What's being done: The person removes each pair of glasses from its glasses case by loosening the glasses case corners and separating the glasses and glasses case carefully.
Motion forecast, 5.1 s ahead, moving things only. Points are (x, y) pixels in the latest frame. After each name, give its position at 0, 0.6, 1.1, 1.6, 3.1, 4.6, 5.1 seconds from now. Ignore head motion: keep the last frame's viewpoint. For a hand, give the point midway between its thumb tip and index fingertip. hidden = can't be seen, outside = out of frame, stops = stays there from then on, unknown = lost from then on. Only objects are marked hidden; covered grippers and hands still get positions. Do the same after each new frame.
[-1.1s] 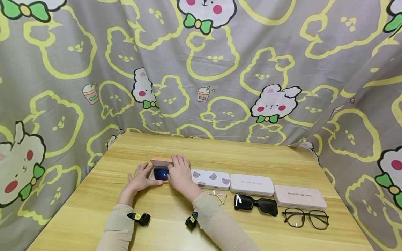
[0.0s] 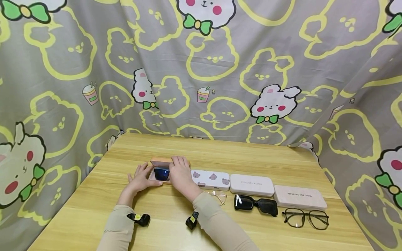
blue-lens sunglasses: (168, 175) (168, 173) (168, 174) (169, 175) (166, 190) (167, 193) (169, 193)
right hand: (171, 172) (170, 171) (170, 171) (171, 175) (169, 188) (170, 188) (171, 182)

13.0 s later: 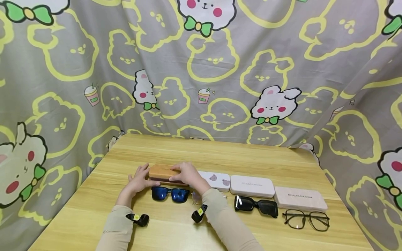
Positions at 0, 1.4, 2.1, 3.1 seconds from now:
right hand: (168, 175) (169, 179) (170, 179) (183, 173)

